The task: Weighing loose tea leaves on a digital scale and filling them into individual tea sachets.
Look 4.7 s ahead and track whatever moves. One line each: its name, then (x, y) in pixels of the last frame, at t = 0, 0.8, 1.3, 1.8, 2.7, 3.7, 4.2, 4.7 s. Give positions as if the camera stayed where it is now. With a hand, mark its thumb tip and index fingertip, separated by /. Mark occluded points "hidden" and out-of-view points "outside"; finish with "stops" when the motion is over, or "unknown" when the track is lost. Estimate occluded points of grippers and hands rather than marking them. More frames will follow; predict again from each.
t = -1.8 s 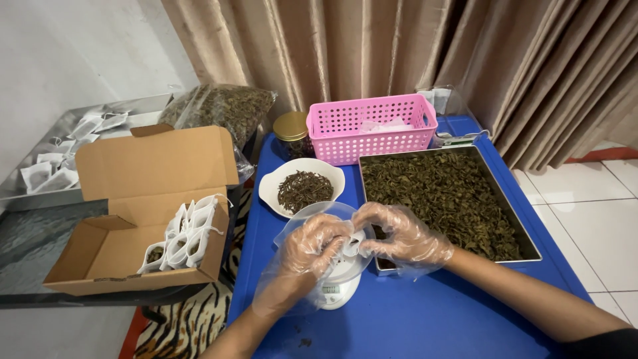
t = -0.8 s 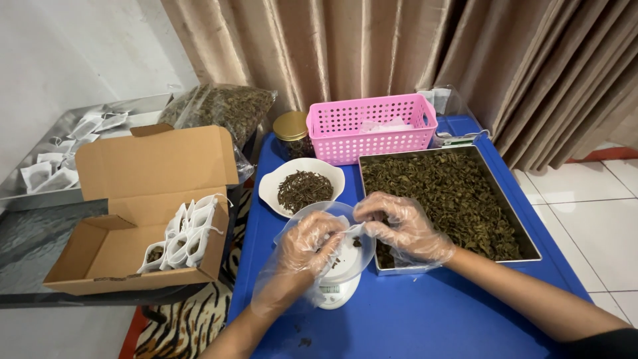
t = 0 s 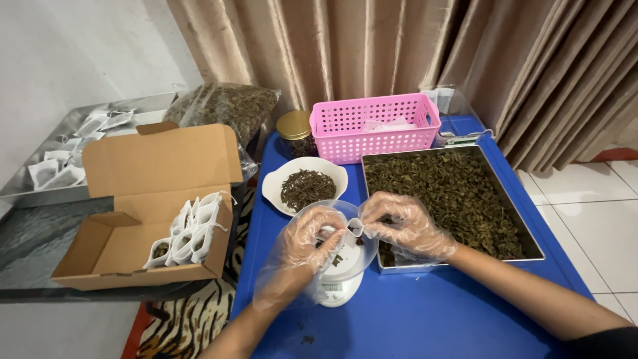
white tea sachet: (353, 228) (339, 223) (324, 219) (317, 226) (317, 228) (314, 227) (319, 228) (321, 229)
left hand: (343, 240)/(346, 234) (345, 241)/(346, 206) (336, 231)/(337, 202) (338, 227)/(330, 221) (340, 231)/(329, 227) (335, 230)/(328, 226) (349, 226)/(348, 208) (336, 240)/(346, 193)
right hand: (366, 235)/(366, 229) (355, 230)/(356, 228) (347, 227)/(345, 221) (353, 236)/(367, 234) (344, 243)/(357, 242) (335, 216)/(335, 206) (326, 219)/(332, 209) (327, 220)/(327, 210)

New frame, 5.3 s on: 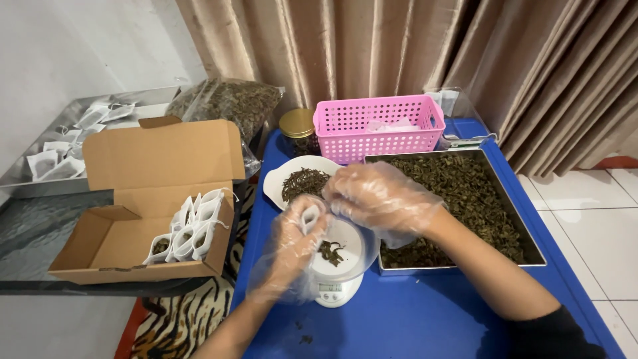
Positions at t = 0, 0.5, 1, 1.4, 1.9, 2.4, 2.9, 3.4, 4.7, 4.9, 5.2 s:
white tea sachet: (309, 217) (306, 219) (302, 216) (306, 220) (322, 232) (323, 232) (323, 234) (322, 235) (304, 217) stops
left hand: (330, 221)/(323, 219) (335, 217)/(319, 214) (329, 213)/(313, 202) (331, 220)/(320, 219) (353, 235)/(347, 219) (345, 237)/(341, 202) (352, 236)/(350, 204) (346, 239)/(348, 219) (327, 212)/(312, 211) (329, 213)/(316, 215) (331, 216)/(320, 220)
right hand: (340, 205)/(333, 203) (337, 259)/(321, 249) (326, 240)/(332, 237) (350, 223)/(343, 221) (333, 222)/(324, 218) (332, 221)/(320, 215) (330, 218)/(323, 216) (334, 232)/(334, 223) (352, 255)/(327, 232) (329, 246)/(328, 238) (326, 237)/(327, 234)

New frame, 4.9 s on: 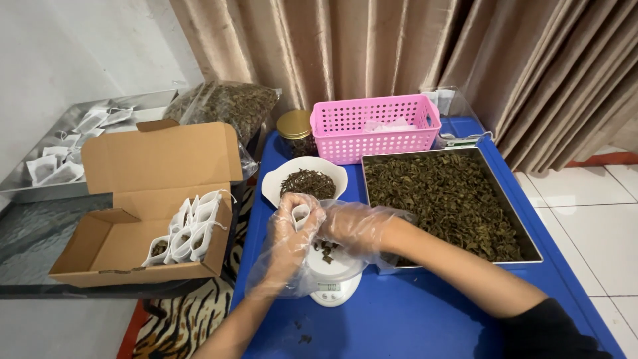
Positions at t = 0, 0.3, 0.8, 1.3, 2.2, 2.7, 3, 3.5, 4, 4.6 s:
white tea sachet: (300, 215) (301, 216) (297, 213) (314, 225) (320, 230) stops
left hand: (325, 211)/(312, 213) (327, 214)/(316, 218) (319, 209)/(309, 214) (341, 225)/(331, 218) (346, 232)/(337, 214) (345, 231)/(337, 213) (348, 227)/(340, 209) (341, 231)/(339, 195) (340, 234)/(339, 198) (345, 236)/(336, 214)
right hand: (325, 244)/(325, 236) (322, 235)/(324, 232) (337, 216)/(328, 213) (338, 212)/(322, 207) (335, 218)/(322, 216) (336, 218)/(319, 216) (339, 217)/(322, 215) (336, 210)/(323, 211) (334, 216)/(338, 219) (327, 219)/(331, 222)

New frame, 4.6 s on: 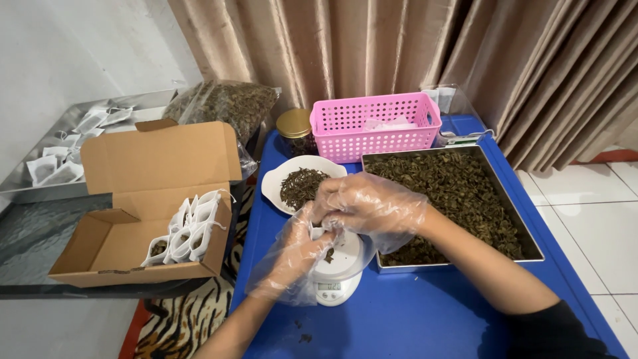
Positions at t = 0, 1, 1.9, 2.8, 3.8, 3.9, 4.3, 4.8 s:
white tea sachet: (318, 230) (322, 214) (323, 218) (309, 206) (313, 202) (311, 200) (309, 201) (314, 206)
pinch of dried tea leaves: (329, 254) (329, 254) (329, 254) (329, 254) (318, 241) (315, 240) (321, 234) (339, 221)
left hand: (345, 236)/(336, 213) (328, 209)/(321, 212) (318, 207)/(316, 211) (299, 197)/(290, 191) (325, 212)/(309, 192) (324, 212)/(310, 192) (321, 210)/(307, 189) (327, 213)/(312, 191)
right hand: (327, 219)/(331, 221) (337, 207)/(340, 211) (342, 214)/(331, 213) (338, 254)/(345, 243) (321, 242)/(323, 242) (326, 241)/(323, 244) (327, 232)/(326, 242) (350, 227)/(336, 228)

